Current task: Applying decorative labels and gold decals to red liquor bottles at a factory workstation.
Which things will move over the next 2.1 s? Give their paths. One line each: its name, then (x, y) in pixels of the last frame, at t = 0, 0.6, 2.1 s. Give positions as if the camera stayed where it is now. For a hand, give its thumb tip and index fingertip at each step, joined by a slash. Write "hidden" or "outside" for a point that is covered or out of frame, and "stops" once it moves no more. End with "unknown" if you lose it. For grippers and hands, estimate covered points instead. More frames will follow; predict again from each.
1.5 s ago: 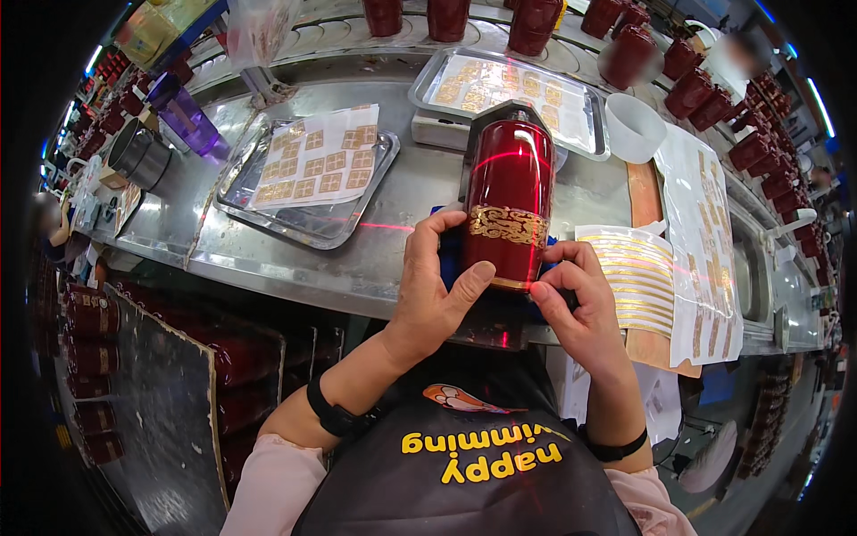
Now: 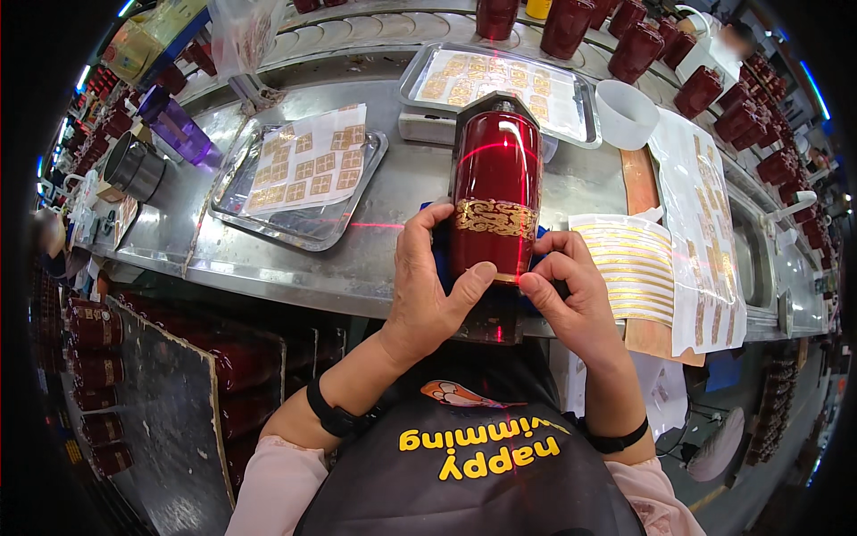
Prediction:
right hand: (521, 284)/(533, 285) (516, 284)/(533, 283) (538, 299)/(554, 296)

